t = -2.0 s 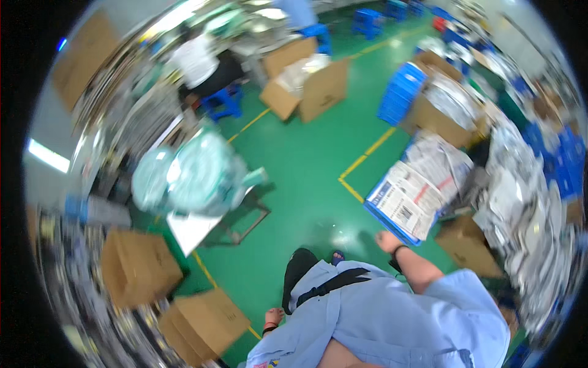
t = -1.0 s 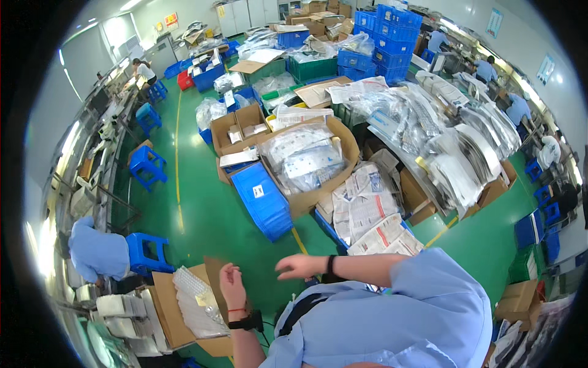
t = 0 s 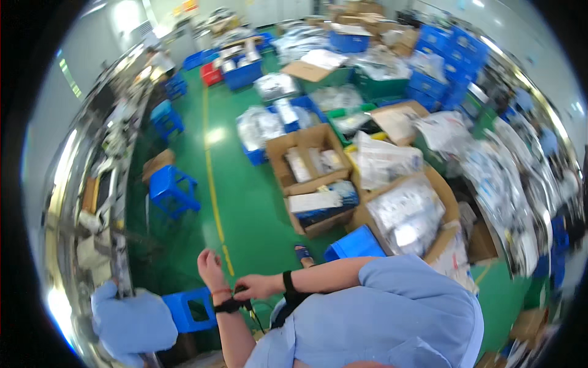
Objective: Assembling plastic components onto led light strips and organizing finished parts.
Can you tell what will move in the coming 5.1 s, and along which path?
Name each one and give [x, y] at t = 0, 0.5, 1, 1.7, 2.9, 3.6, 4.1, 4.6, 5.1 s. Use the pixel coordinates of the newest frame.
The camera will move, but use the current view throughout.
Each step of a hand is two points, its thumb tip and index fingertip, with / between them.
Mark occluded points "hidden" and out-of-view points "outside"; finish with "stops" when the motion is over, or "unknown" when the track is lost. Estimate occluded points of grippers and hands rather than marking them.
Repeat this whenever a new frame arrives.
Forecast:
left hand: [211, 253]/[210, 249] [174, 190]/[176, 190] [140, 150]/[142, 150] [117, 166]/[118, 166] [115, 145]/[120, 152] [118, 145]/[122, 146] [126, 167]/[122, 172] [125, 163]/[121, 171] [114, 138]/[115, 139]
right hand: [238, 298]/[240, 294] [187, 213]/[188, 215] [143, 169]/[145, 173] [135, 143]/[137, 144] [121, 115]/[122, 117] [120, 131]/[123, 136] stops

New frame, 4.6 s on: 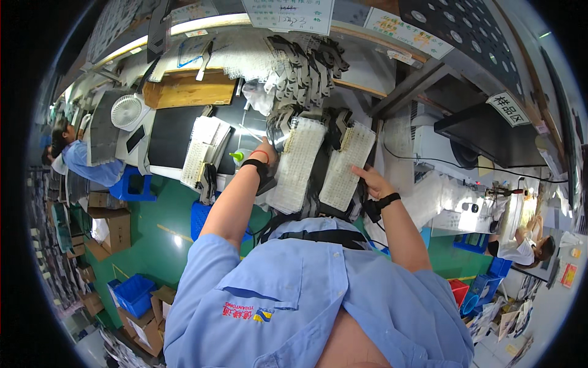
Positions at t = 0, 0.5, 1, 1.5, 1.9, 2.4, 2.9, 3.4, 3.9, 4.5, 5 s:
stack of translucent keyboard membrane sheets with black ribbon tails: [296, 165] [296, 165] [296, 165] [295, 167] [296, 165] [296, 166] [293, 166] [294, 165] [294, 166] [292, 190] [291, 169]
stack of translucent keyboard membrane sheets with black ribbon tails: [347, 167] [345, 165] [346, 165] [345, 167] [339, 165] [339, 165] [336, 165] [336, 164] [335, 163] [326, 192] [331, 168]
left hand: [271, 156]/[265, 137] [259, 185]/[259, 186] [239, 217]/[235, 220] [284, 161]/[290, 162] [291, 160]/[296, 161] [293, 163]/[295, 162] [289, 163]/[292, 163] [290, 163]/[295, 164] [290, 163]/[294, 165] [291, 165]/[294, 166] [288, 166]/[290, 162]
right hand: [353, 167]/[350, 162] [350, 167]/[347, 161] [356, 161]/[349, 159] [357, 161]/[348, 161] [348, 160]/[344, 160] [345, 164]/[339, 160] [343, 163]/[338, 159] [339, 166]/[337, 161] [338, 164]/[335, 160] [337, 169]/[334, 161] [328, 173]/[329, 161]

